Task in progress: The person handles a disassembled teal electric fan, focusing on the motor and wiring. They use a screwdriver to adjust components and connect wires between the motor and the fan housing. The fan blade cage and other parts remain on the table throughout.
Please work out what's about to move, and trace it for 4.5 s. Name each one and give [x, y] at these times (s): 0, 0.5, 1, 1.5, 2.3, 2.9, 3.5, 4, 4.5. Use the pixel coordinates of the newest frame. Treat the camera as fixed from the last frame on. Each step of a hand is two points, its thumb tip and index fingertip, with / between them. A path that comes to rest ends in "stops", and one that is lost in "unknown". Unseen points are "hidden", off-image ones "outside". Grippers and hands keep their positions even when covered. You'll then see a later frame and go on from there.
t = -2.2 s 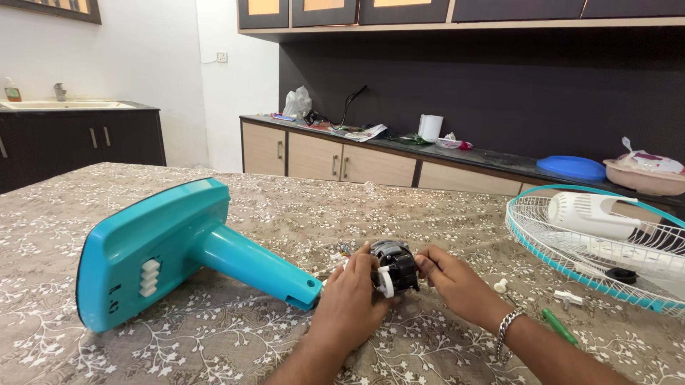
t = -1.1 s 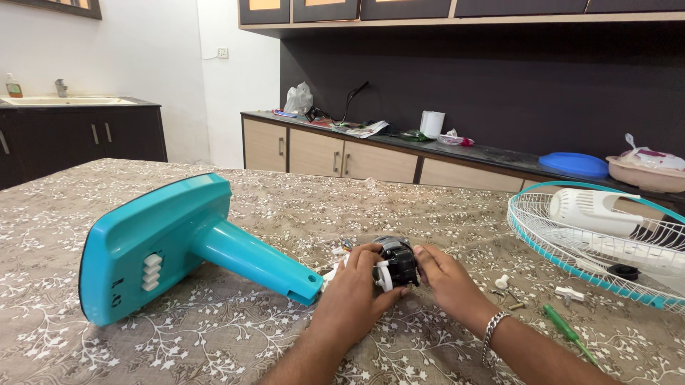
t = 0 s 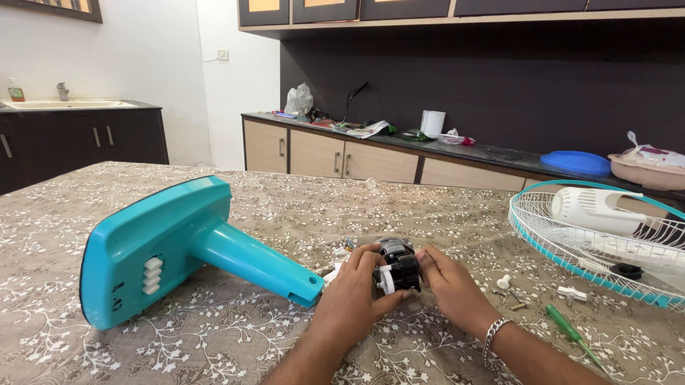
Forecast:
left hand: [404, 297]/[380, 266] [406, 299]/[379, 263] [408, 295]/[378, 263] [407, 291]/[378, 268] [410, 308]/[378, 267] [414, 318]/[382, 263] [415, 313]/[381, 276] [408, 320]/[388, 278] [390, 286]/[379, 272]
right hand: [420, 253]/[420, 273] [419, 251]/[413, 273] [421, 259]/[419, 272] [426, 257]/[422, 277] [422, 275]/[420, 282] [462, 257]/[443, 268] [462, 262]/[446, 280] [440, 273]/[429, 291] [438, 277]/[425, 278]

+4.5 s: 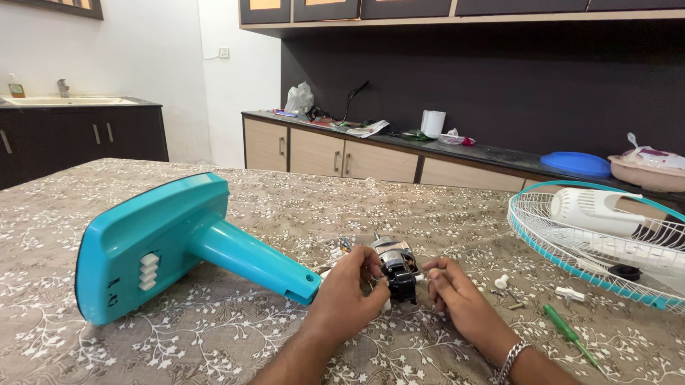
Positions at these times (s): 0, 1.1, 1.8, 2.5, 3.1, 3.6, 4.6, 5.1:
teal fan base with stand: [190, 242] [190, 242] [190, 242] [193, 241] [202, 238] [206, 236] [236, 240] [228, 240]
black and silver fan motor: [396, 269] [397, 270] [394, 270] [392, 270] [405, 278] [429, 277] [435, 289] [431, 283]
white plastic neck bracket: [331, 275] [331, 275] [331, 275] [331, 275] [352, 289] [379, 279] [391, 305] [386, 280]
left hand: [388, 283]/[376, 269] [390, 318]/[385, 271] [326, 237]/[306, 233] [283, 249]/[285, 265] [306, 248]/[316, 257] [307, 237]/[326, 245] [346, 249]/[357, 263] [351, 256]/[357, 259]
right hand: [435, 274]/[423, 276] [421, 272]/[429, 289] [433, 239]/[434, 240] [360, 273]/[381, 235] [385, 277]/[383, 248] [412, 272]/[411, 247] [413, 290]/[411, 258] [410, 273]/[419, 246]

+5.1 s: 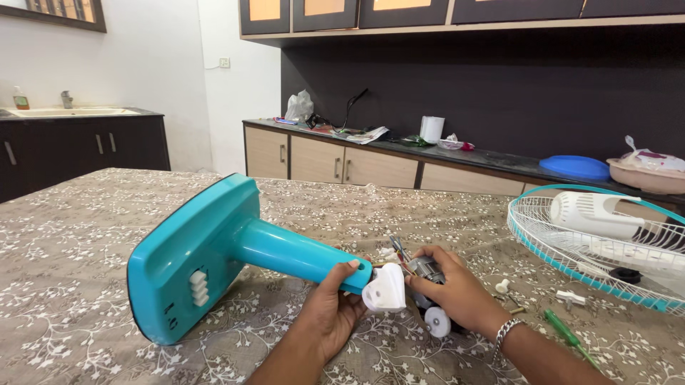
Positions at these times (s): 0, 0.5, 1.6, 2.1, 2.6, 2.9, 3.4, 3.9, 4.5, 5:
teal fan base with stand: [231, 249] [229, 251] [240, 258] [245, 251] [242, 241] [240, 242] [246, 237] [249, 239] [250, 238] [239, 240]
white plastic neck bracket: [385, 289] [381, 288] [386, 278] [391, 274] [395, 270] [393, 275] [389, 276] [387, 278] [385, 278] [375, 280]
left hand: [352, 264]/[358, 267] [347, 267]/[356, 262] [370, 273]/[359, 269] [365, 261]/[362, 266] [367, 269]/[362, 265] [363, 274]/[361, 271] [363, 273]/[362, 273] [361, 276]/[359, 272] [359, 275]/[356, 270] [343, 259]/[349, 268]
right hand: [411, 280]/[419, 254] [406, 280]/[417, 258] [406, 277]/[423, 258] [417, 272]/[431, 257] [414, 279]/[440, 256] [414, 280]/[439, 257] [411, 281]/[432, 257] [437, 259]/[431, 250] [434, 253]/[440, 255] [412, 274]/[433, 263]

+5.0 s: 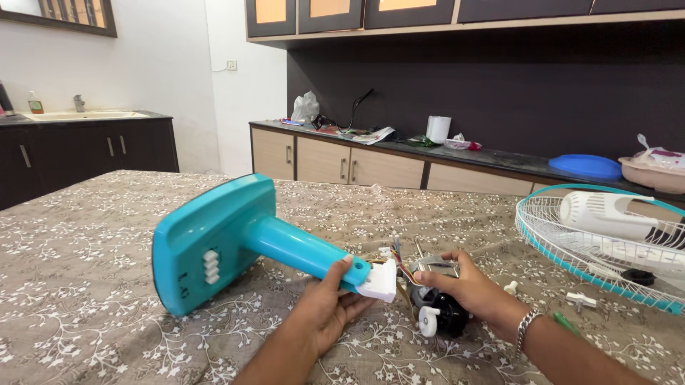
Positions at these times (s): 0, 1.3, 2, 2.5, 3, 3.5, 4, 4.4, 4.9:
teal fan base with stand: [245, 241] [233, 240] [236, 239] [233, 240] [233, 239] [231, 238] [232, 237] [231, 236] [233, 242]
black and silver fan motor: [439, 295] [441, 300] [436, 296] [434, 285] stops
left hand: [349, 259]/[355, 268] [379, 302]/[354, 269] [371, 286]/[358, 272] [370, 271]/[365, 265] [368, 265]/[364, 260] [373, 266]/[365, 260] [373, 271]/[358, 258] [374, 271]/[363, 256] [354, 266]/[358, 268]
right hand: [418, 274]/[440, 263] [433, 249]/[436, 273] [415, 251]/[424, 268] [427, 223]/[419, 247] [432, 218]/[425, 241] [432, 227]/[427, 243] [413, 258]/[425, 244] [414, 257]/[422, 245] [428, 235]/[424, 240]

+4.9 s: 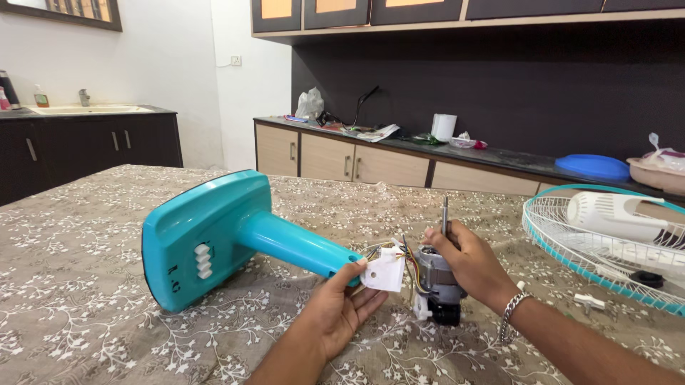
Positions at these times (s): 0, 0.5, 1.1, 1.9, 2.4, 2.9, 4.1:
teal fan base with stand: [239, 237] [232, 234] [232, 234] [231, 241] [226, 238] [222, 248] [230, 248]
black and silver fan motor: [441, 282] [438, 283] [435, 289] [447, 294] [441, 291] [431, 292] [422, 288]
white plastic neck bracket: [384, 272] [381, 269] [380, 274] [394, 274] [386, 269] [372, 283] [364, 296]
left hand: [360, 263]/[363, 265] [345, 251]/[352, 258] [352, 260]/[352, 263] [366, 251]/[378, 256] [360, 243]/[354, 247] [330, 246]/[346, 259] [387, 258]/[381, 245]
right hand: [434, 233]/[430, 238] [422, 226]/[426, 249] [416, 229]/[417, 252] [439, 241]/[432, 250] [429, 241]/[429, 253] [406, 245]/[410, 266] [405, 246]/[410, 247]

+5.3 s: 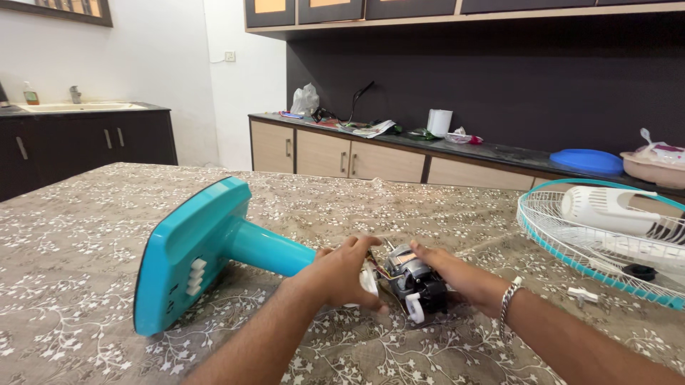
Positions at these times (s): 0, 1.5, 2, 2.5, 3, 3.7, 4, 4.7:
black and silver fan motor: [414, 279] [406, 272] [412, 283] [415, 292] [417, 295] [414, 290] [418, 290] [426, 291]
white plastic neck bracket: [367, 282] [359, 292] [357, 304] [363, 295] [361, 294] [361, 294] [364, 289] [376, 278]
left hand: [378, 315]/[373, 243] [356, 334]/[360, 266] [364, 296]/[364, 260] [379, 300]/[359, 262] [361, 274]/[310, 269] [315, 244]/[316, 258] [317, 248]/[311, 254] [322, 254]/[330, 260]
right hand: [417, 246]/[419, 255] [384, 274]/[407, 233] [392, 277]/[413, 249] [403, 258]/[413, 274] [419, 257]/[419, 278] [392, 295]/[393, 258] [404, 294]/[399, 257] [416, 291]/[419, 254]

